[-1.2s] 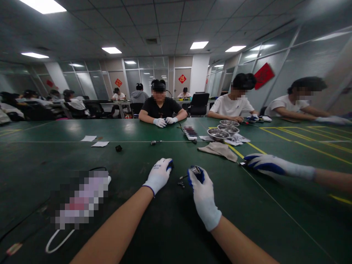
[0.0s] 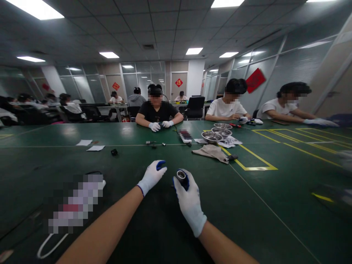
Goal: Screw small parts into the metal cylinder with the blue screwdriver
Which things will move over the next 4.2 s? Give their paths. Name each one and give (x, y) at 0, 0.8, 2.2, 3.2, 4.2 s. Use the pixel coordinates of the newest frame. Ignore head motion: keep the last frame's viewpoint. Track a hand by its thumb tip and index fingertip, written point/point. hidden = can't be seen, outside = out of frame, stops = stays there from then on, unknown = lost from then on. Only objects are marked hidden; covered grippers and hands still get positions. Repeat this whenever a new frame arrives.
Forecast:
metal cylinder with black shaft: (182, 177) (187, 173) (181, 184) (178, 185) (191, 176)
left hand: (166, 168)/(165, 161) (173, 189)/(178, 178) (177, 186)/(177, 184) (176, 187)/(175, 186) (169, 184)/(172, 179)
right hand: (176, 176)/(178, 170) (182, 172)/(183, 167) (173, 185)/(174, 184) (176, 189)/(172, 185) (186, 177)/(186, 174)

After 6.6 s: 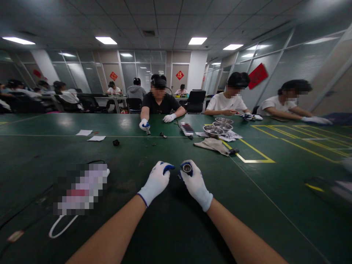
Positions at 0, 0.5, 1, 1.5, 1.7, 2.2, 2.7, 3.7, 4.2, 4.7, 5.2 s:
metal cylinder with black shaft: (188, 169) (188, 168) (186, 169) (183, 172) (183, 175) (181, 174) (183, 168) (171, 168) (172, 168) (173, 163) (176, 156)
small metal parts: (179, 177) (179, 177) (178, 164) hidden hidden hidden hidden hidden hidden hidden hidden
left hand: (168, 170)/(174, 167) (174, 176)/(176, 175) (176, 167)/(178, 162) (179, 173)/(183, 172) (181, 175)/(182, 177) (179, 176)/(178, 173) (182, 176)/(184, 165) (169, 173)/(170, 164) (169, 172)/(168, 172) (167, 169)/(164, 163) (158, 144)/(145, 137)
right hand: (182, 170)/(182, 167) (183, 169)/(182, 167) (180, 168)/(181, 168) (174, 173)/(176, 173) (174, 176)/(175, 176) (173, 177)/(174, 175) (177, 172)/(187, 151) (187, 162)/(189, 155) (188, 162)/(188, 157) (186, 164)/(186, 159) (185, 168)/(185, 163)

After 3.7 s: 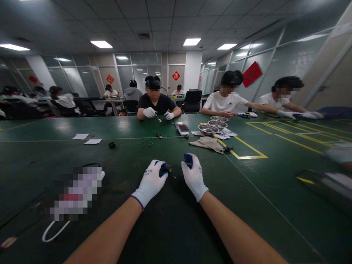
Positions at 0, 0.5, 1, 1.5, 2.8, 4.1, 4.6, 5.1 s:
metal cylinder with black shaft: (167, 169) (167, 168) (169, 163) (172, 156) hidden hidden hidden hidden
metal cylinder with black shaft: (228, 150) (228, 150) (228, 150) (228, 150) hidden (186, 161) (178, 165) (177, 165)
left hand: (165, 173)/(166, 164) (165, 173)/(164, 173) (163, 170)/(160, 164) (155, 145)/(141, 139) (165, 158)/(164, 154) (170, 170)/(170, 160) (171, 175)/(172, 168) (169, 164)/(168, 168)
right hand: (182, 161)/(184, 155) (183, 161)/(183, 156) (181, 164)/(181, 159) (180, 168)/(181, 162) unknown

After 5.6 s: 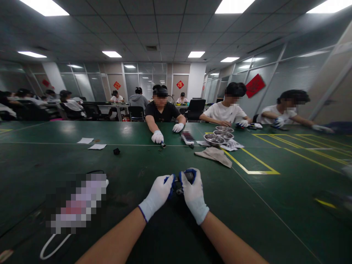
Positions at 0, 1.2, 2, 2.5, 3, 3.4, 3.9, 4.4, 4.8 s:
metal cylinder with black shaft: hidden hidden (168, 176) (167, 161) (173, 148) (170, 136) (157, 135) stops
metal cylinder with black shaft: (186, 178) (184, 178) (197, 176) (196, 177) (193, 180) (191, 180) (192, 179) (192, 180) (196, 178)
left hand: (176, 175)/(173, 186) (174, 173)/(173, 170) (166, 183)/(166, 180) (162, 166)/(162, 164) (169, 154)/(168, 153) (167, 140)/(164, 137) (158, 148)/(156, 146) (181, 150)/(180, 148) (187, 157)/(185, 150)
right hand: (181, 171)/(186, 172) (186, 171)/(185, 171) (199, 169)/(198, 170) (198, 170)/(196, 171) (197, 173)/(195, 174) (196, 173)/(194, 175) (196, 172)/(193, 174) (197, 172)/(196, 174) (200, 172)/(199, 173)

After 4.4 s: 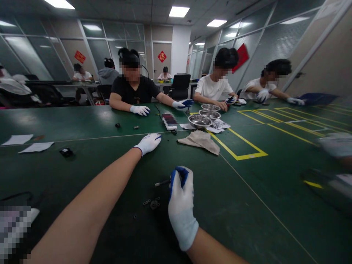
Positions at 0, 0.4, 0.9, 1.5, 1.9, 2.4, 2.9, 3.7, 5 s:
metal cylinder with black shaft: (173, 180) (178, 177) (182, 174) (187, 169) (188, 169) (181, 170) (170, 177) (161, 188) (154, 198)
left hand: (161, 139)/(161, 136) (169, 147)/(166, 138) (169, 154)/(173, 150) (154, 197)/(166, 187) (152, 199)/(155, 191) (144, 189)/(149, 178) (145, 198)/(152, 187) (138, 200)/(143, 193) (151, 211)/(149, 208)
right hand: (178, 171)/(178, 170) (182, 170)/(182, 168) (186, 166)/(186, 164) (189, 162)/(189, 160) (189, 161)/(189, 160) (177, 164)/(179, 161) (157, 179)/(163, 169) (151, 192)/(152, 180) (148, 206)/(144, 200)

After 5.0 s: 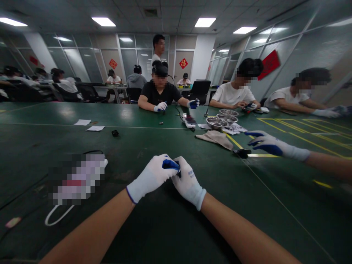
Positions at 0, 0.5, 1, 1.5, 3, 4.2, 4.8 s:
metal cylinder with black shaft: (178, 167) (181, 163) (186, 162) (182, 169) (179, 165) (180, 167) (185, 164)
left hand: (178, 171)/(176, 169) (172, 163)/(173, 158) (169, 172)/(170, 169) (179, 170)/(181, 168) (179, 169)/(179, 164) (179, 169)/(179, 168) (167, 170)/(172, 165)
right hand: (172, 172)/(171, 167) (175, 165)/(176, 162) (178, 162)/(181, 161) (173, 169)/(177, 170) (176, 168)/(174, 166) (174, 168)/(174, 167) (178, 163)/(180, 161)

